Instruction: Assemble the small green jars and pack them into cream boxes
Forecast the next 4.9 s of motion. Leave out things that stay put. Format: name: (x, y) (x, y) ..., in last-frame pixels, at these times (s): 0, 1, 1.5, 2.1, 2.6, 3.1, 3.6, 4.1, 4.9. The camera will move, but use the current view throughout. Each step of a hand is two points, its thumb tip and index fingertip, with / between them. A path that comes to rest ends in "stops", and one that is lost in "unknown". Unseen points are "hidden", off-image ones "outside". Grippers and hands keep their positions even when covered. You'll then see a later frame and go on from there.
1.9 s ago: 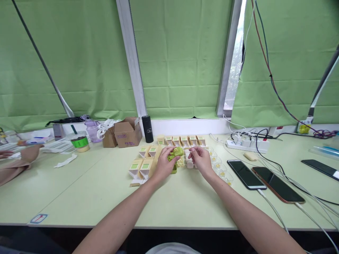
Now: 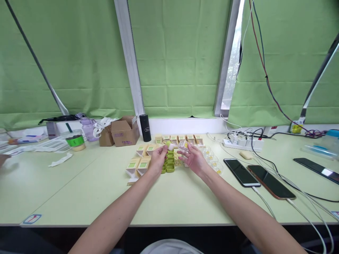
green jar lid with loop: (167, 144) (170, 146) (172, 148) (175, 148) (176, 150) (177, 151) (178, 150) (179, 151) (183, 150)
clear jar base with yellow print: (183, 149) (178, 156) (178, 156) (178, 156) (178, 157) (177, 157) (178, 157) (179, 157) (183, 155)
left hand: (168, 145)/(170, 148) (169, 146)/(171, 148) (173, 147)/(174, 150) (174, 149)/(175, 151) (175, 150)/(175, 151) (175, 150)/(176, 150) (175, 151)/(174, 147) (179, 156)/(177, 149) (178, 156)/(176, 148)
right hand: (187, 144)/(188, 146) (177, 155)/(180, 152) (183, 151)/(182, 151) (180, 156)/(182, 151) (179, 157)/(182, 151) (178, 159)/(181, 150) (179, 156)/(183, 149) (179, 155)/(181, 149) (186, 152)/(185, 147)

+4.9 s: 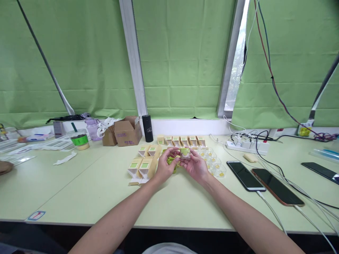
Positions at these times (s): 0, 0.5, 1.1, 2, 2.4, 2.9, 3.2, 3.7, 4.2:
green jar lid with loop: (185, 151) (183, 151) (181, 153) (185, 169) (185, 172) stops
clear jar base with yellow print: (185, 157) (183, 157) (180, 159) (185, 175) (185, 178) stops
left hand: (180, 157)/(178, 149) (180, 156)/(178, 148) (183, 160)/(179, 148) (187, 178)/(187, 167) (187, 182)/(187, 171) (178, 156)/(179, 155) (169, 149)/(172, 148) (177, 147)/(174, 150) (171, 143)/(171, 144)
right hand: (188, 153)/(187, 149) (188, 154)/(188, 147) (183, 160)/(188, 146) (193, 151)/(193, 146) (192, 152)/(192, 147) (193, 151)/(193, 147) (194, 151)/(193, 147) stops

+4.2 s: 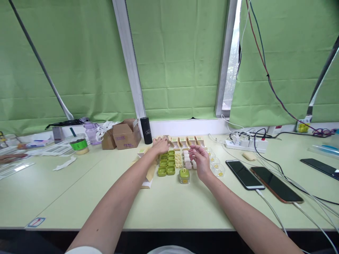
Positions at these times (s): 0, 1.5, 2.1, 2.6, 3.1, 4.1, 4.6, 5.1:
cream box with green label: (166, 140) (181, 147) (174, 154) (171, 154) (167, 148) (174, 149) (175, 152) (175, 154)
left hand: (170, 144)/(170, 145) (173, 157)/(169, 145) (175, 158)/(171, 148) (172, 157)/(170, 148) (167, 151)/(165, 142) (170, 154)/(168, 145) (175, 158)/(173, 149) (175, 158)/(174, 151)
right hand: (192, 149)/(191, 147) (182, 152)/(182, 145) (187, 156)/(186, 143) (188, 155)/(187, 145) (186, 154)/(186, 146) (183, 153)/(180, 147) (181, 159)/(180, 148) (181, 160)/(180, 150)

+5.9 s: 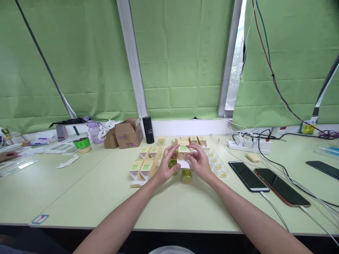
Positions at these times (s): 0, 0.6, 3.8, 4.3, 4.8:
cream box with green label: (183, 151) (180, 151) (180, 151) (179, 143) (174, 147)
left hand: (182, 165)/(180, 146) (180, 160)/(176, 147) (179, 158)/(175, 150) (177, 156)/(175, 147) (174, 152)/(170, 146)
right hand: (187, 154)/(187, 148) (186, 156)/(184, 149) (184, 159)/(183, 152) (182, 161)/(179, 151) (184, 161)/(182, 149)

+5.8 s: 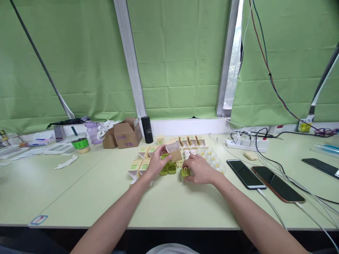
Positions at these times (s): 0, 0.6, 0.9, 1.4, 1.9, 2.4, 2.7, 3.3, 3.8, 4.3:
green jar lid with loop: (185, 172) (194, 147) (192, 148) (195, 145) (196, 144) (195, 144) (190, 147) (186, 153) (186, 159) (185, 163)
clear jar base with yellow print: (185, 179) (192, 152) (191, 153) (193, 150) (193, 149) (193, 148) (187, 151) (184, 157) (184, 164) (184, 169)
cream box with green label: (174, 152) (184, 169) (184, 173) stops
left hand: (173, 155)/(170, 147) (180, 171)/(179, 160) (182, 176)/(181, 164) (177, 166)/(181, 166) (178, 161)/(181, 160) (175, 165)/(179, 155) stops
right hand: (185, 181)/(185, 172) (192, 152)/(193, 144) (192, 152)/(192, 145) (194, 147)/(196, 142) (194, 146)/(196, 142) (195, 145)/(196, 141) (190, 151)/(190, 144) (187, 157)/(186, 151) (185, 163)/(184, 156) (187, 167)/(185, 162)

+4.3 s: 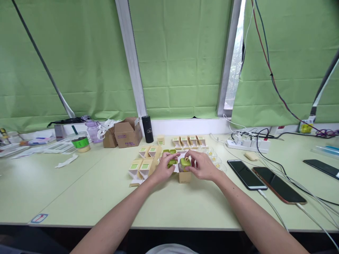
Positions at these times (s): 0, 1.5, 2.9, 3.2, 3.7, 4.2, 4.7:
left hand: (174, 167)/(181, 155) (173, 167)/(181, 155) (178, 164)/(180, 155) (181, 164)/(180, 156) stops
right hand: (187, 167)/(186, 162) (186, 168)/(185, 169) (195, 160)/(190, 151) (196, 163)/(189, 152) (192, 163)/(188, 152) (188, 164)/(187, 153) (187, 165)/(186, 155)

